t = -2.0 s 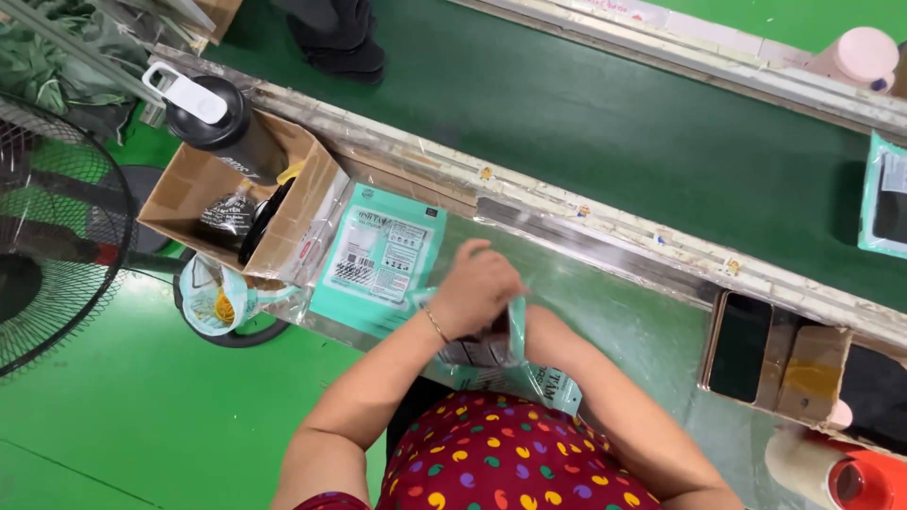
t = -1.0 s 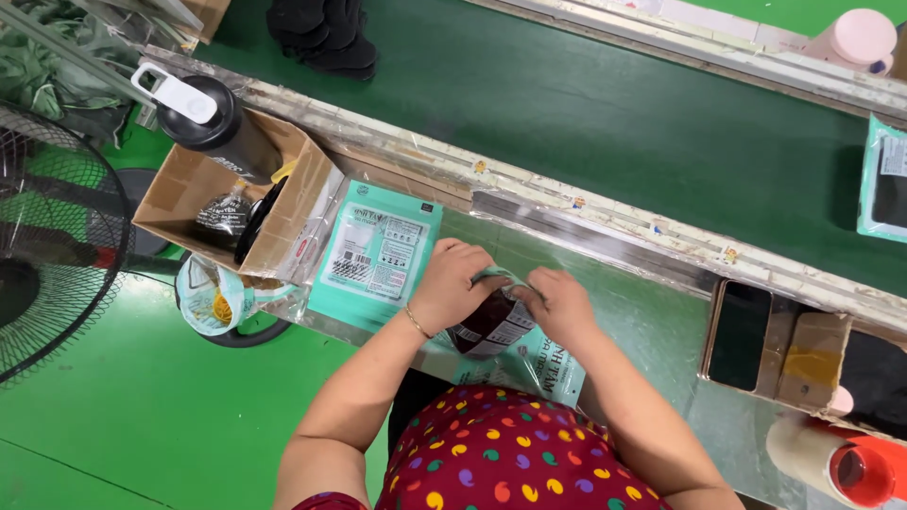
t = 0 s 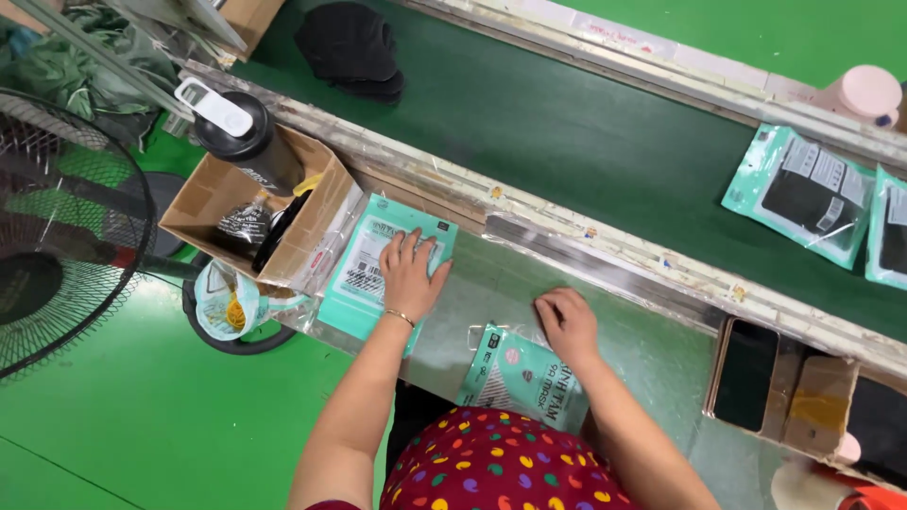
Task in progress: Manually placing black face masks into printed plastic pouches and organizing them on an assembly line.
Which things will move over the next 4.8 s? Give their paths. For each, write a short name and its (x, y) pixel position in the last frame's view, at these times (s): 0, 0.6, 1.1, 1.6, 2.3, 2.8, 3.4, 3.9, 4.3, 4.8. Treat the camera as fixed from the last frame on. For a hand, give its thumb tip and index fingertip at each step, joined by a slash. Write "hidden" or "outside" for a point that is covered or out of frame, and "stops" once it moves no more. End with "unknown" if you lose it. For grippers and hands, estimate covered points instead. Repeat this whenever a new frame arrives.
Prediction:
teal printed plastic pouch: (383, 272) (383, 272) (383, 272) (383, 272) (383, 272) (383, 272) (405, 269) (467, 271) (468, 313) (492, 346)
stack of black face masks: (350, 50) (350, 50) (350, 50) (463, 85) (540, 289) (542, 301) (537, 310) (569, 283) (546, 311) (496, 357)
left hand: (447, 266)/(432, 241) (445, 265)/(433, 239) (452, 194)/(431, 151) (471, 122)/(476, 107) (514, 341)/(504, 254) (435, 233)/(435, 217) (421, 229)/(410, 228) (480, 315)/(490, 311) (499, 285)/(496, 268) (534, 321)/(528, 317)
right hand: (539, 303)/(542, 300) (537, 305)/(539, 301) (534, 304)/(539, 301) (541, 304)/(543, 297) (518, 322)/(520, 281) (534, 320)/(534, 302) (546, 326)/(546, 310) (550, 303)/(554, 302) (519, 338)/(516, 318) (495, 358)/(497, 349)

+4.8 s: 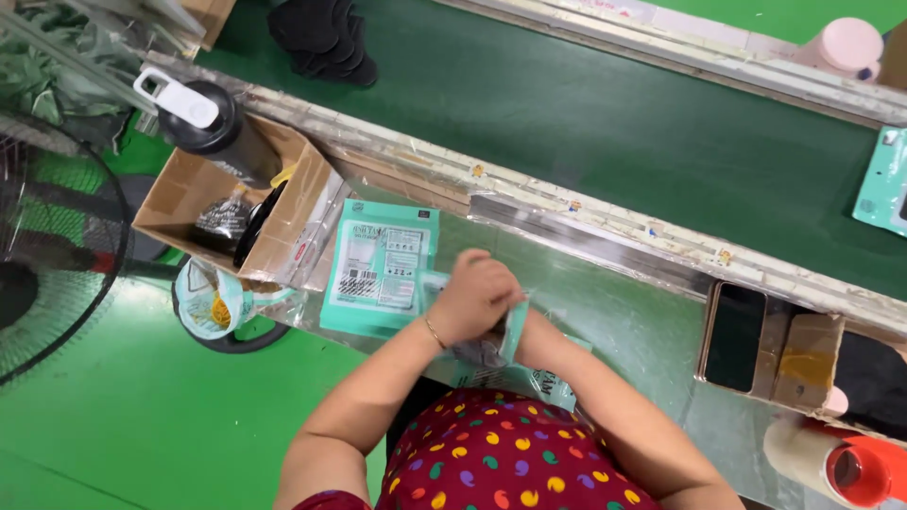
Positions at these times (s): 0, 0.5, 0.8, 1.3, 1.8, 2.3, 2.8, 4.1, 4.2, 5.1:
teal printed plastic pouch: (478, 326) (485, 321) (489, 318) (488, 326) (487, 326) (479, 310) (757, 131) stops
teal printed plastic pouch: (380, 266) (380, 266) (380, 266) (380, 266) (380, 266) (380, 266) (380, 266) (380, 266) (361, 264) (446, 243)
stack of black face masks: (485, 337) (482, 330) (483, 326) (483, 333) (484, 332) (472, 309) (757, 144) stops
stack of black face masks: hidden hidden hidden (334, 47) (334, 47) (334, 47) (429, 73) (533, 298) (541, 283) (542, 262)
left hand: (519, 297)/(513, 294) (506, 296)/(506, 285) (503, 295)/(500, 286) (505, 301)/(502, 294) (500, 297)/(496, 292) (482, 275)/(475, 269) (467, 115)/(418, 52) (452, 257)/(462, 242) (405, 219)/(400, 211) (470, 289)/(476, 281)
right hand: (485, 338)/(486, 329) (509, 301)/(508, 296) (514, 301)/(510, 293) (512, 308)/(512, 299) (510, 310)/(512, 294) (530, 306)/(534, 302) (536, 293)/(539, 285) (560, 295)/(549, 283) (545, 309)/(542, 289) (529, 280)/(526, 265)

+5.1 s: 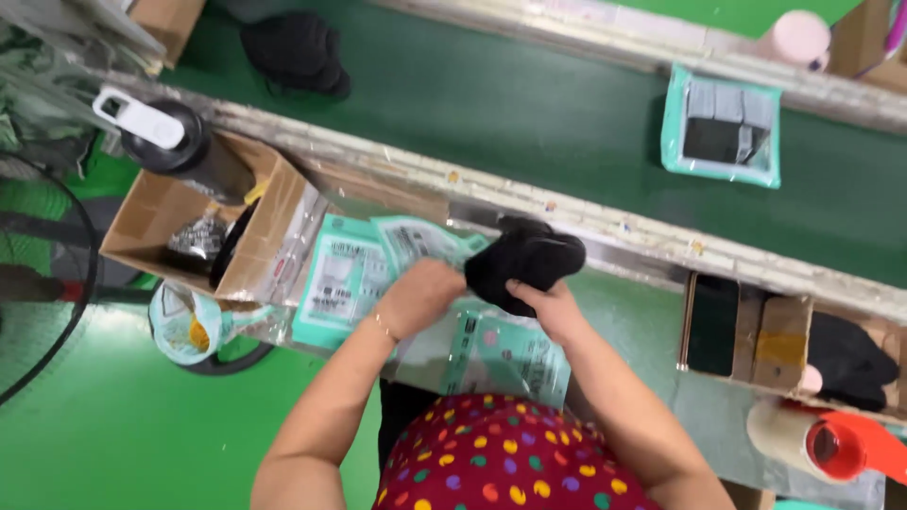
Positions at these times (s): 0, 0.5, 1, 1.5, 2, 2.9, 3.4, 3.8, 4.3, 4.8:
teal printed plastic pouch: (422, 255) (454, 310) (466, 319) (478, 336) (478, 326) (804, 216) stops
stack of black face masks: (523, 268) (499, 294) (457, 319) (469, 342) (470, 332) (825, 229) stops
stack of black face masks: hidden hidden hidden (298, 56) (298, 56) (298, 56) (298, 56) (298, 56) (419, 91) (496, 288)
left hand: (453, 298)/(459, 289) (464, 278)/(458, 276) (475, 270)/(471, 274) (490, 299)/(483, 294) (490, 292)/(479, 289) (455, 267)/(448, 248) (438, 269)/(413, 226) (420, 154)/(389, 112) (432, 128)/(435, 114) (475, 311)/(454, 247)
right hand: (512, 286)/(509, 271) (489, 328)/(483, 300) (491, 322)/(483, 312) (502, 310)/(502, 302) (502, 312)/(516, 309) (525, 290)/(524, 284) (514, 294)/(516, 288) (516, 294)/(519, 289) (519, 290)/(525, 274) (504, 314)/(516, 264)

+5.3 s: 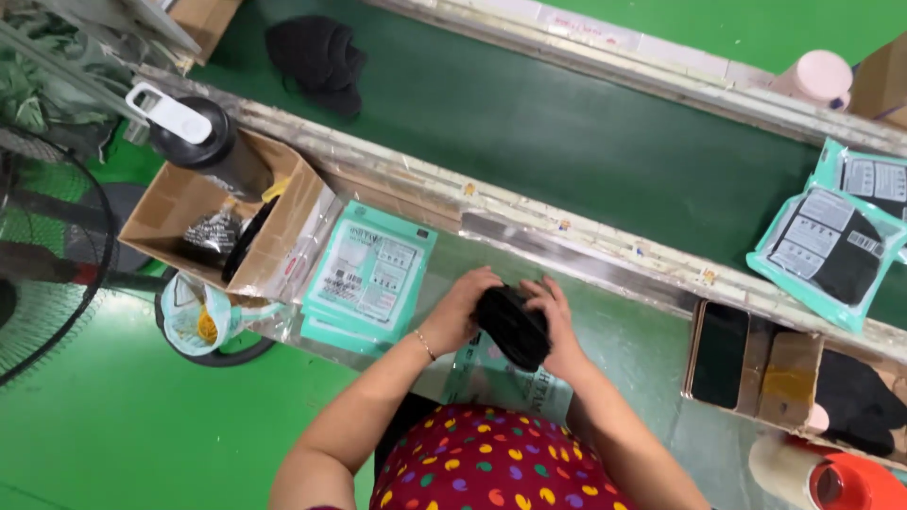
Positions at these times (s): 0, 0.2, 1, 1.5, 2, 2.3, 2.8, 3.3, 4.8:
teal printed plastic pouch: (368, 272) (368, 272) (467, 269) (519, 267) (447, 284) (453, 313) (452, 326) (453, 323) (817, 181)
stack of black face masks: (512, 326) (530, 314) (536, 311) (546, 274) (516, 291) (474, 328) (450, 338) (455, 325) (826, 198)
left hand: (479, 310)/(496, 278) (423, 254)/(432, 242) unknown
right hand: (515, 332)/(527, 298) (522, 316)/(521, 291) (533, 326)/(541, 297) (518, 299)/(519, 282) (495, 324)/(495, 288) (491, 334)/(482, 317) (498, 307)/(501, 284) (497, 306)/(498, 296) (515, 297)/(520, 292)

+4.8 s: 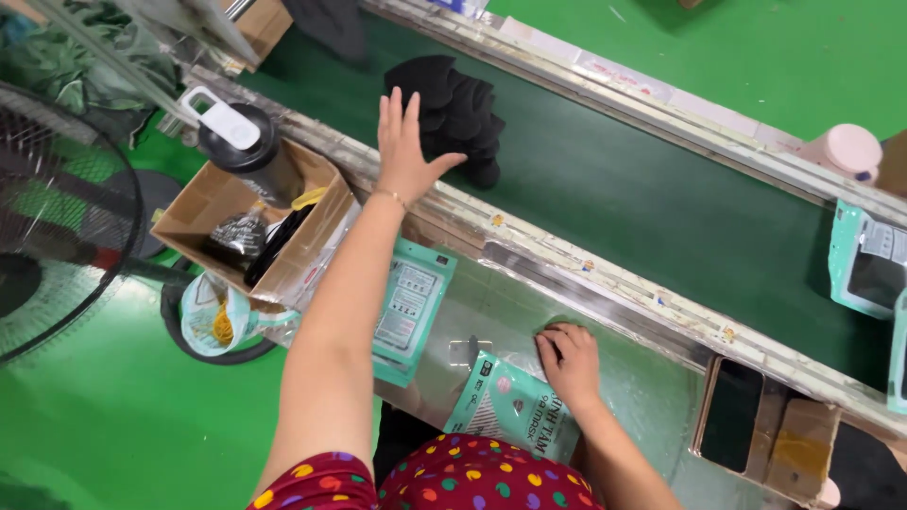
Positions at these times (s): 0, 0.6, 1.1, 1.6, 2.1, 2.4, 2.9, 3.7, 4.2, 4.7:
teal printed plastic pouch: (408, 309) (408, 309) (408, 309) (408, 309) (402, 302) (407, 303) (469, 316) (495, 347) (501, 370) (506, 368)
stack of black face masks: (446, 116) (557, 270) (541, 338) (525, 376) (536, 356) (546, 352) (553, 333) (489, 351) (494, 375) (495, 373)
left hand: (458, 152)/(418, 93) (515, 288)/(547, 283) (511, 374)/(507, 297) (457, 314)/(480, 298) (417, 263)/(407, 249) (438, 277)/(430, 268) (501, 346)/(512, 333) (512, 312)/(509, 306) (529, 345)/(521, 341) (526, 343)/(516, 333)
right hand: (540, 339)/(544, 335) (568, 332)/(591, 296) (526, 370)/(555, 319) (529, 368)/(537, 333) (536, 363)/(556, 323) (528, 372)/(536, 340) (518, 354)/(521, 339) (522, 375)/(519, 361) (528, 357)/(530, 338) (531, 354)/(540, 349)

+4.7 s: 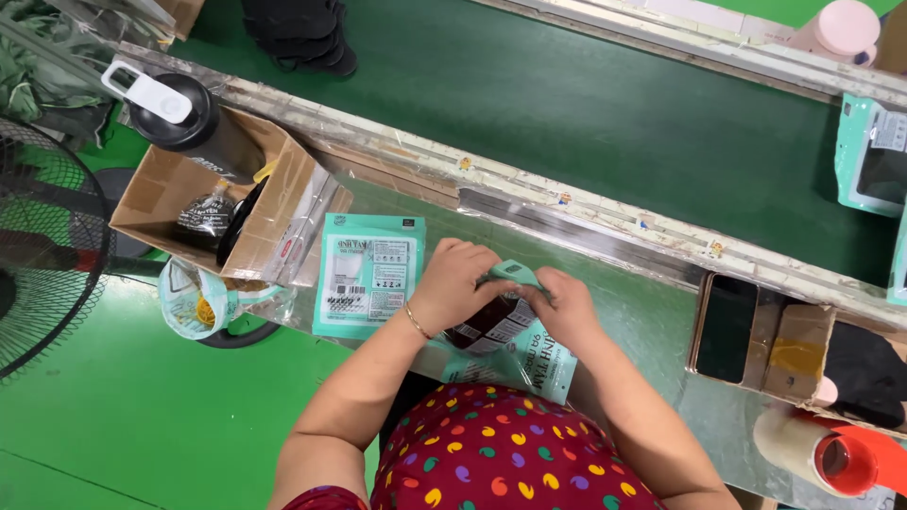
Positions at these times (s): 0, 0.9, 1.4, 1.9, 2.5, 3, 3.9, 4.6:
teal printed plastic pouch: (493, 309) (848, 190) stops
teal printed plastic pouch: (368, 275) (368, 275) (368, 275) (368, 275) (368, 275) (368, 275) (368, 275) (410, 261)
stack of black face masks: (485, 316) (874, 195) stops
stack of black face masks: (300, 35) (300, 35) (300, 35) (300, 35) (425, 40) (456, 70) (518, 323) (542, 299)
left hand: (507, 280)/(497, 272) (560, 427)/(628, 387) unknown
right hand: (520, 292)/(529, 286) (547, 295)/(554, 281) (566, 293)/(570, 284) (546, 286)/(549, 277) (550, 289)/(554, 278) (559, 284)/(572, 258) (534, 305)/(538, 263) (532, 331)/(531, 312)

